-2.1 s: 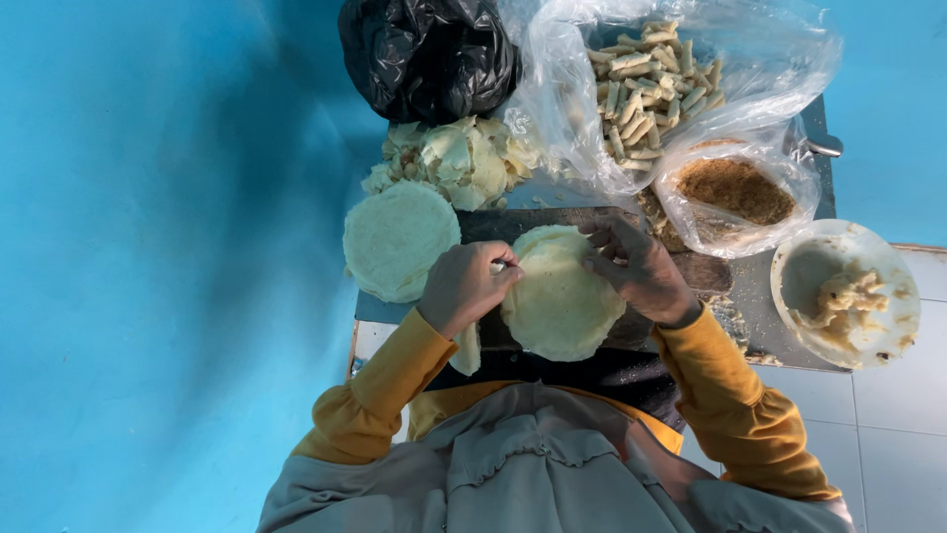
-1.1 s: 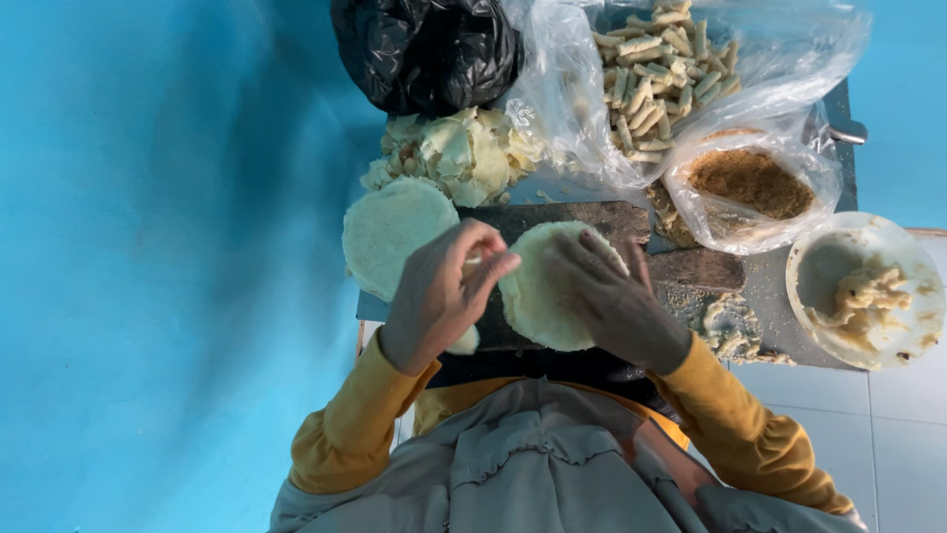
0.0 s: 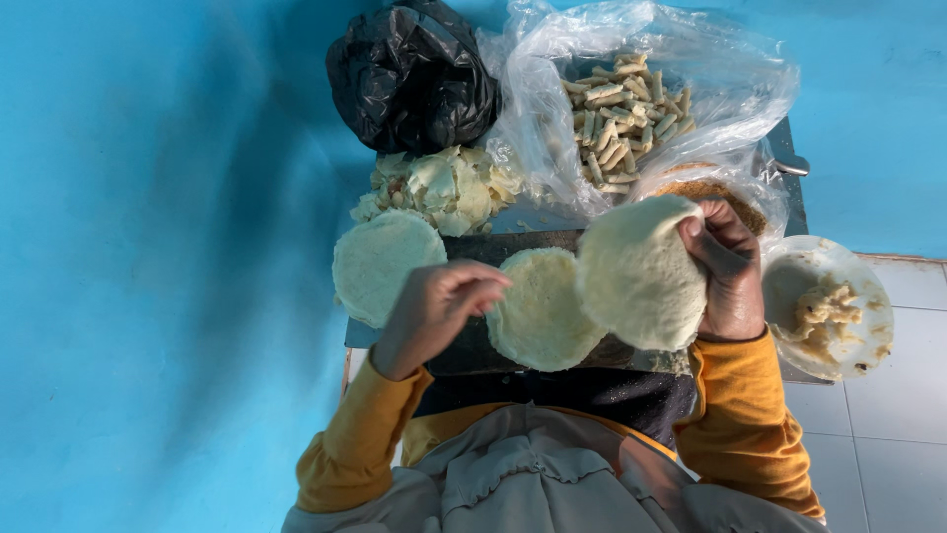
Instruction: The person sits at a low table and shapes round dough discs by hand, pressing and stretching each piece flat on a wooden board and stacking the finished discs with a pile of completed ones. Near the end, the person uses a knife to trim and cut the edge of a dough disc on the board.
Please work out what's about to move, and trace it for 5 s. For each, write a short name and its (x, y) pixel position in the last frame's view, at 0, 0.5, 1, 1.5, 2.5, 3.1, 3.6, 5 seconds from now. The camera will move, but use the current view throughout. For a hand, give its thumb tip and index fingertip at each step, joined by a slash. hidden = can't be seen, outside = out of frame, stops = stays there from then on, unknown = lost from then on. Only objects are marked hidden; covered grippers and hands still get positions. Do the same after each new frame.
thin round dough wrapper: (641, 272) (564, 264) (563, 275) (549, 286) (575, 277) (575, 285) (692, 218) (551, 311)
thin round dough wrapper: hidden (557, 264) (556, 275) (541, 276) (544, 273) (540, 283) (381, 304) hidden
left hand: (493, 282)/(505, 279) (564, 282)/(548, 238) (552, 280)/(544, 267) (542, 262)/(533, 258) (515, 275)/(514, 260) (532, 265)/(543, 268) (363, 275)/(369, 266) (498, 353)/(504, 346)
right hand: (687, 227)/(685, 221) (603, 254)/(584, 232) (593, 268)/(580, 262) (578, 302)/(569, 297) (611, 266)/(610, 258) (584, 263)/(574, 246) (676, 224)/(666, 223) (584, 292)/(592, 282)

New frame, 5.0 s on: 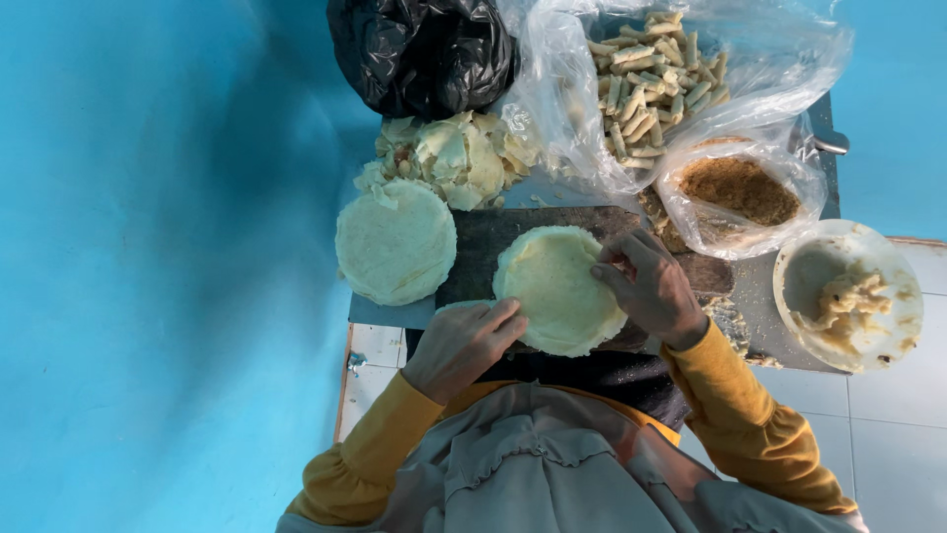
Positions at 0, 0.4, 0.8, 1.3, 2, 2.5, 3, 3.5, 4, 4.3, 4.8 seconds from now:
thin round dough wrapper: (561, 290) (561, 290) (564, 291) (563, 291) (571, 268) (571, 268) hidden hidden hidden hidden hidden
thin round dough wrapper: hidden hidden hidden hidden (529, 336) (582, 284) (563, 290) (547, 297) stops
left hand: (504, 332)/(511, 325) (506, 332)/(511, 323) (509, 333)/(514, 322) (507, 331)/(513, 322) (552, 297)/(556, 254) (533, 282)/(524, 265) (522, 274)/(511, 246) (578, 307)/(557, 246) (451, 263)/(428, 228) (428, 243)/(424, 235) (419, 225)/(415, 224)
right hand: (595, 272)/(603, 261) (592, 264)/(598, 252) (586, 245)/(595, 236) (575, 242)/(583, 231) (571, 321)/(562, 293) (613, 264)/(608, 247) (595, 262)/(593, 233) (573, 303)/(569, 248) (575, 296)/(572, 246) (572, 293)/(567, 238) (427, 258)/(399, 219)

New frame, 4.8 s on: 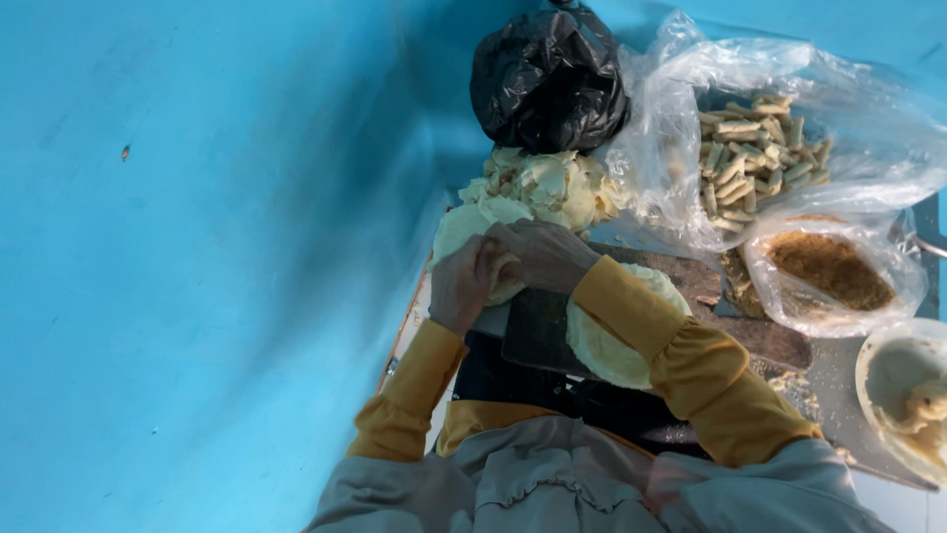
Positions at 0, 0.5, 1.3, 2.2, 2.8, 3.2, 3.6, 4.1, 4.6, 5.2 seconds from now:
small stack of dough wrappers: (476, 244) (485, 249) (601, 289) (651, 356) (655, 368) (654, 376) (650, 370) (636, 388) (618, 375) (605, 385)
left hand: (497, 245)/(493, 244) (532, 308)/(522, 275) (523, 290)/(586, 263) (579, 372)/(654, 367) (630, 414)/(651, 385) (634, 413)/(655, 389) (628, 409)/(642, 386) (623, 416)/(647, 386) (606, 398)/(624, 384) (583, 392)/(595, 367)
right hand: (498, 276)/(481, 235) (490, 237)/(485, 204) (627, 357)/(623, 330) (620, 440)/(641, 420) (649, 424)/(644, 416) (672, 422)/(661, 424) (647, 428)/(659, 416) (654, 395)/(653, 384) (674, 391)/(678, 378) (676, 372)/(667, 346)

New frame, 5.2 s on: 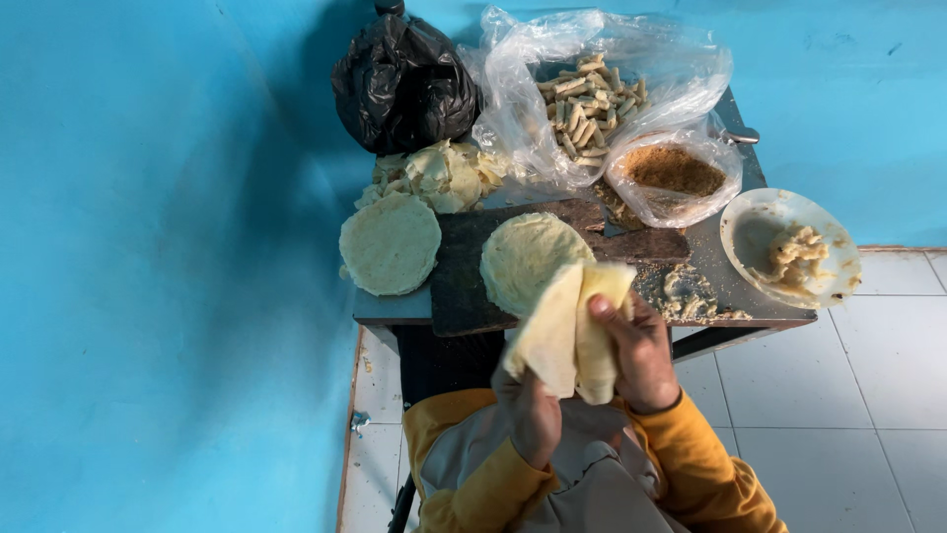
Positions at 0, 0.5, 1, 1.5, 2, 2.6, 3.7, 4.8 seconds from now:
small stack of dough wrappers: (545, 335) (412, 236) stops
thin round dough wrapper: (601, 329) (667, 321) (588, 305) (566, 306) (590, 323) (593, 351) (589, 346) (596, 345)
left hand: (532, 353)/(535, 328) (387, 220)/(356, 193) (503, 301)/(547, 283) (528, 307)/(545, 297) (587, 334)/(577, 298) (595, 359)/(589, 329) (585, 361)/(583, 347) (542, 333)/(553, 344)
right hand: (600, 303)/(587, 287) (695, 293)/(682, 278) (624, 251)/(617, 259) (620, 334)/(634, 285) (618, 347)/(597, 327) (618, 344)/(609, 323) (602, 362)/(596, 350) (626, 331)/(608, 324)

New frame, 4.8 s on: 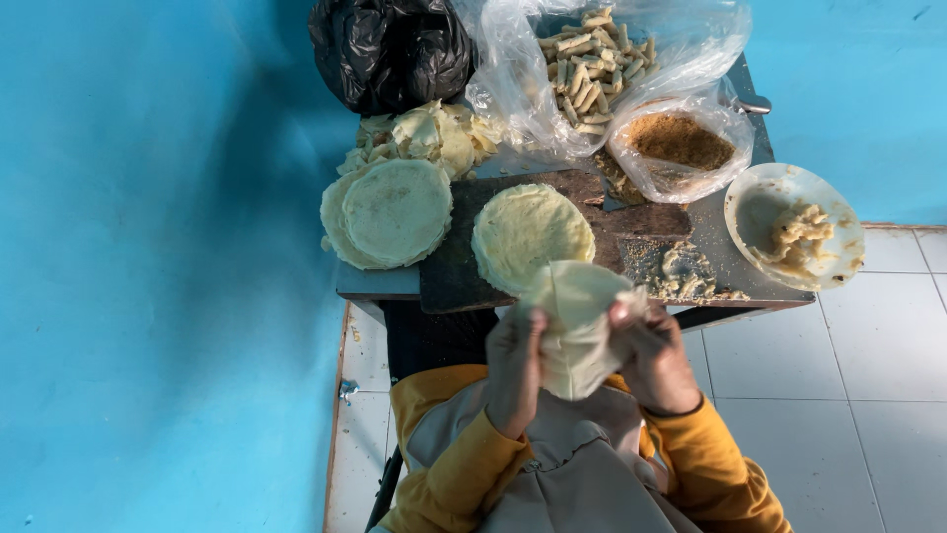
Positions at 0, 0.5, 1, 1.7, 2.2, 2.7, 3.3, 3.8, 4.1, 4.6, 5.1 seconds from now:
small stack of dough wrappers: (397, 209) (397, 209) (397, 209) (397, 209) (397, 209) (397, 209) (397, 209) (399, 207) (397, 211) (377, 201) (441, 225)
thin round dough wrapper: (589, 323) (676, 185) (542, 231) (532, 207) hidden hidden hidden hidden hidden hidden hidden
thin round dough wrapper: (556, 332) (364, 318) (373, 312) (521, 271) (532, 242) (537, 242) (512, 256) stops
left hand: (534, 309)/(544, 321) (328, 320)/(352, 312) (367, 309)/(385, 297) (523, 243)/(527, 251) (514, 214)/(503, 210) (516, 226)/(502, 210) (458, 224)/(445, 189) (422, 199)/(417, 198) (411, 168)/(404, 166) (326, 214)/(335, 195) (432, 235)/(431, 212)
right hand: (619, 309)/(602, 301) (673, 192)/(669, 178) (560, 265)/(538, 251) (584, 246)/(584, 234) (570, 178)/(559, 169) (555, 209)/(556, 192) (536, 253)/(529, 208) (535, 253)/(525, 207) (434, 220)/(403, 137) (376, 132)/(375, 134) (486, 174)/(486, 175)

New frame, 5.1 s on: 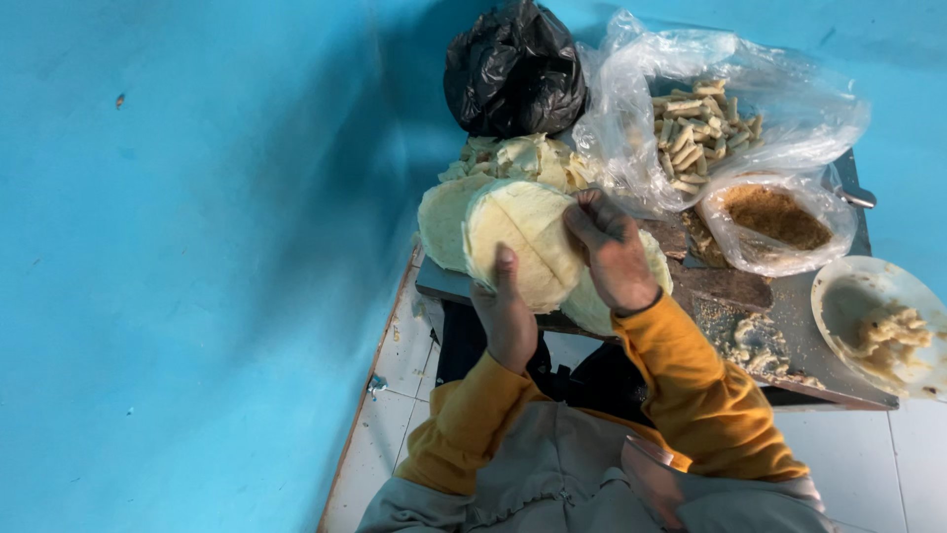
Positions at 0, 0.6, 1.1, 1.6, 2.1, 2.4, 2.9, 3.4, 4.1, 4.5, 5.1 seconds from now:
small stack of dough wrappers: (521, 244) (451, 210) (463, 227) stops
thin round dough wrapper: hidden (720, 228) (646, 272) (607, 272) (598, 280) (605, 310) (621, 319) (604, 327) (612, 334) (616, 331) (708, 304)
thin round dough wrapper: hidden hidden hidden hidden hidden hidden (589, 316) (575, 308) (582, 327) (585, 321) (497, 335)
left hand: (505, 254)/(507, 233) (418, 208)/(410, 196) (507, 226)/(490, 196) (598, 278)/(602, 261) (576, 290)/(552, 286) (572, 281)/(578, 289) (580, 312)/(583, 305) (579, 309)/(587, 298) (568, 308)/(574, 309) (561, 316)/(568, 313) (485, 330)/(490, 315)
right hand: (569, 209)/(568, 210) (752, 195)/(735, 198) (673, 241)/(662, 243) (623, 286)/(617, 277) (626, 280)/(629, 269) (613, 319)/(615, 303) (646, 285)/(653, 286) (617, 308)/(624, 282) (635, 298)/(641, 286) (628, 294)/(628, 295) (749, 271)/(742, 265)

